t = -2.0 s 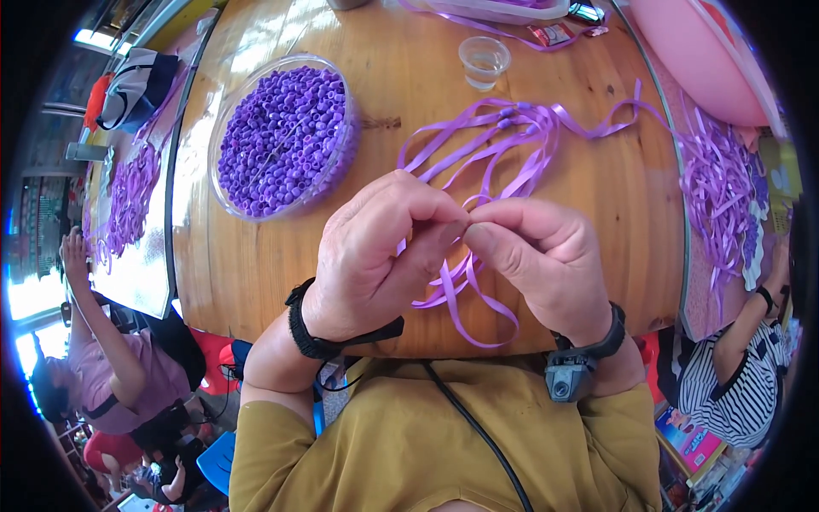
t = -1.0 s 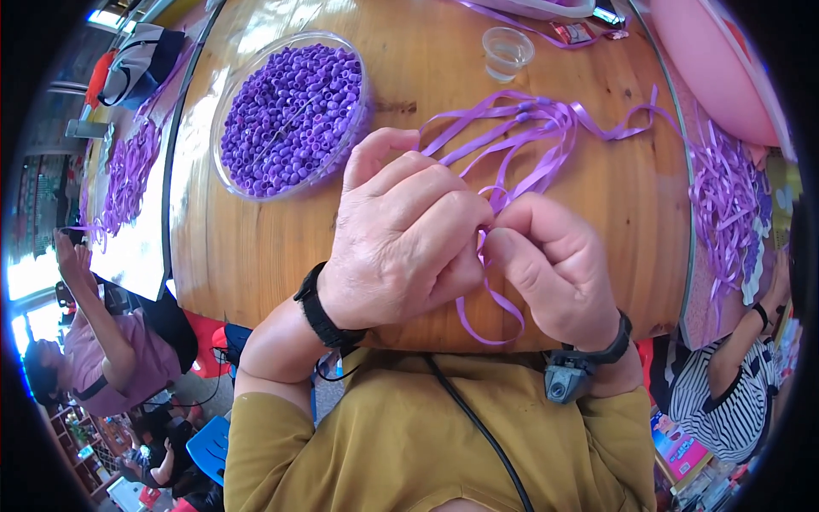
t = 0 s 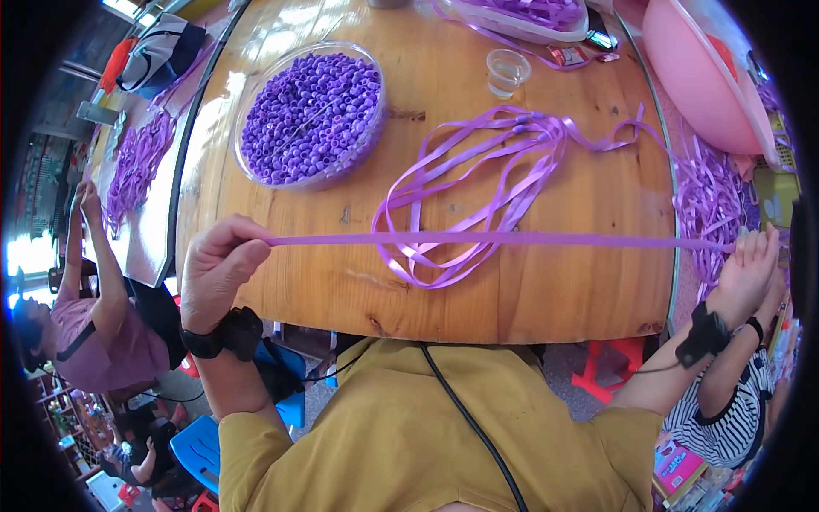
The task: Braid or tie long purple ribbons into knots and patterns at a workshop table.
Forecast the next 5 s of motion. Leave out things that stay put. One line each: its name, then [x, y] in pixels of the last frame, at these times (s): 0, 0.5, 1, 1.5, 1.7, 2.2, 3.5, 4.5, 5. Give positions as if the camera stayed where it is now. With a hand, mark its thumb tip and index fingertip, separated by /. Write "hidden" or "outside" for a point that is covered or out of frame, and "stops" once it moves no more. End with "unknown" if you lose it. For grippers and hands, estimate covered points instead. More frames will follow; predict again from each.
purple ribbon with clasp beads: [493, 238] [551, 207] [443, 198] [447, 208] [441, 210] [425, 208] [434, 212] [449, 215] [454, 216]
left hand: [269, 247]/[275, 244] [440, 238]/[435, 230] [414, 198]/[419, 193] [432, 205]/[436, 215] [426, 201]/[423, 214] [413, 176]/[428, 187] [430, 213]/[432, 207] [427, 215]/[432, 201] [435, 216]/[440, 215]
right hand: [769, 236]/[762, 226] [460, 233]/[439, 175] [456, 205]/[455, 190] [453, 212]/[454, 197] [449, 212]/[446, 194] [435, 216]/[435, 198] [453, 219]/[445, 201] [463, 215]/[461, 202] [470, 218]/[465, 206]

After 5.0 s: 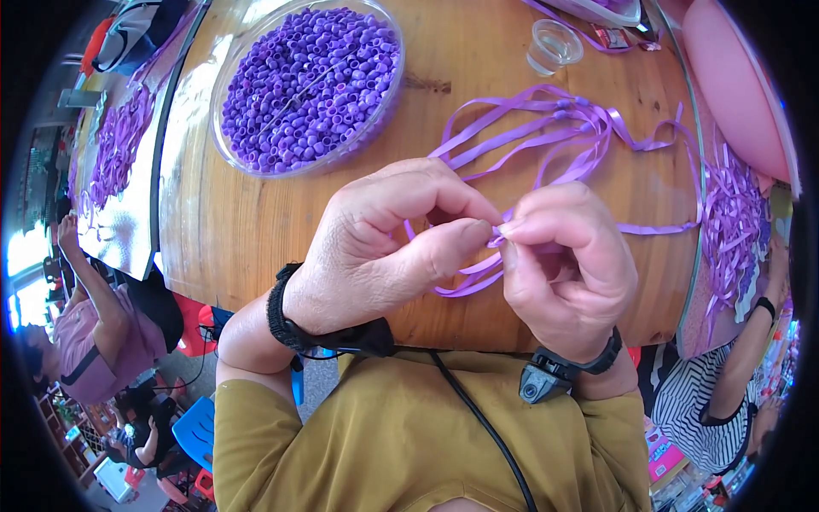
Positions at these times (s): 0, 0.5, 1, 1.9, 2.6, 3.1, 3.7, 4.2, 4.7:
purple ribbon with clasp beads: [498, 236] [482, 233] [480, 229] [478, 237] [450, 247] [437, 230] [358, 289] [330, 306] [387, 206]
left hand: [475, 236]/[477, 230] [444, 233]/[456, 227] [434, 217]/[453, 210] [436, 212]/[450, 212] [425, 233]/[439, 226] [145, 202]/[154, 188] [513, 362]/[539, 331] [492, 333]/[499, 333] [155, 252]/[159, 246]
right hand: [513, 236]/[517, 230] [486, 242]/[503, 232] [483, 239]/[486, 217] [494, 252]/[499, 252] [464, 256]/[470, 246] [656, 298]/[649, 272] [594, 350]/[518, 264] [555, 312]/[544, 322] [746, 239]/[736, 238]

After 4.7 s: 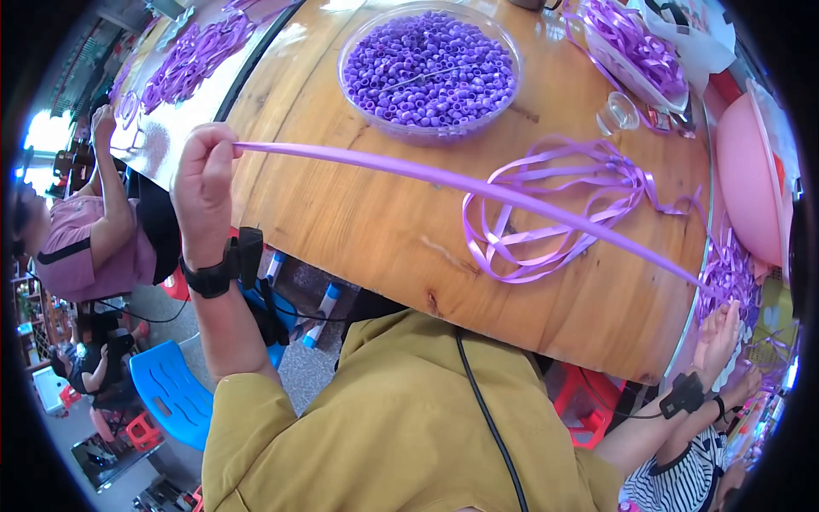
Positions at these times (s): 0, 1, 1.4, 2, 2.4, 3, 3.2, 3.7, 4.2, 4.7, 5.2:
purple ribbon with clasp beads: [480, 187] [490, 225] [516, 250] [517, 251] [542, 263] [576, 249] [559, 261] [550, 256] [553, 259] [556, 266] [556, 267]
left hand: [235, 145]/[240, 142] [220, 126]/[243, 114] [331, 135]/[358, 107] [479, 194]/[501, 176] [576, 220]/[585, 211] [571, 238]/[583, 222] [564, 235]/[588, 218] [571, 222]/[568, 215] [558, 242]/[568, 222] [564, 243]/[573, 222] [559, 245]/[576, 224]
right hand: [734, 306]/[726, 304] [732, 294]/[723, 308] [730, 286]/[714, 282] [631, 228]/[584, 251] [632, 219]/[574, 253] [622, 222]/[563, 224] [614, 215]/[574, 260] [601, 213]/[568, 252] [598, 210]/[558, 246] [611, 212]/[569, 265] [588, 222]/[570, 235]

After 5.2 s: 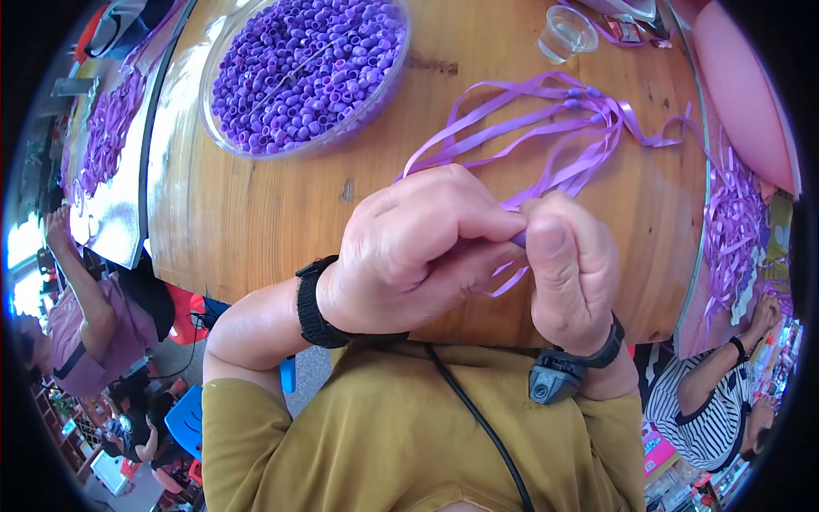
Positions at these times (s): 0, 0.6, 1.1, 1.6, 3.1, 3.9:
purple ribbon with clasp beads: [512, 266] [512, 254] [497, 251] [546, 224] hidden hidden
purple ribbon with clasp beads: [667, 138] [667, 138] [667, 138] [667, 138] [619, 261] [579, 250]
left hand: [501, 253]/[516, 227] [494, 242]/[495, 199] [491, 239]/[499, 210] [460, 166]/[470, 104] [529, 370]/[557, 295] [335, 241]/[349, 227]
right hand: [531, 228]/[514, 238] [568, 228]/[525, 236] [527, 254]/[526, 228] [648, 116]/[674, 101] [554, 328]/[560, 325] [739, 298]/[733, 289]

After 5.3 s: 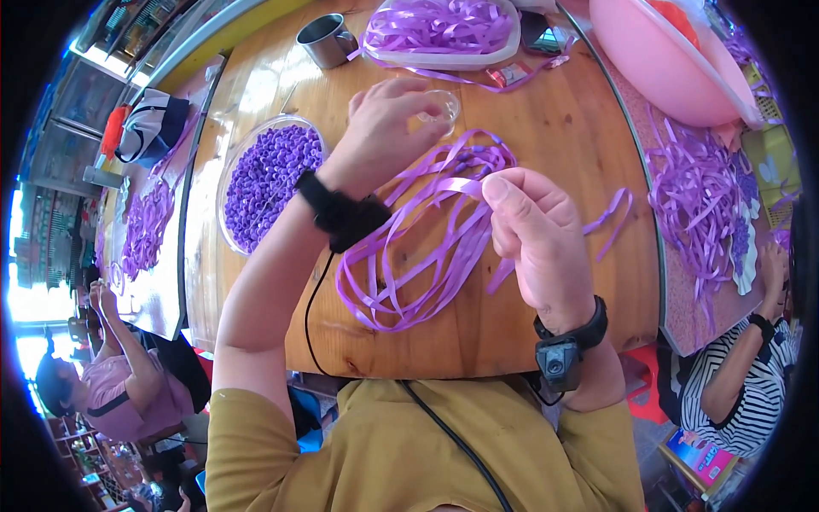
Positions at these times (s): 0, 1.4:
purple ribbon with clasp beads: [493, 192] [369, 247]
left hand: [440, 134]/[435, 118] [373, 260]/[377, 255]
right hand: [496, 179]/[479, 186] [398, 251]/[390, 248]

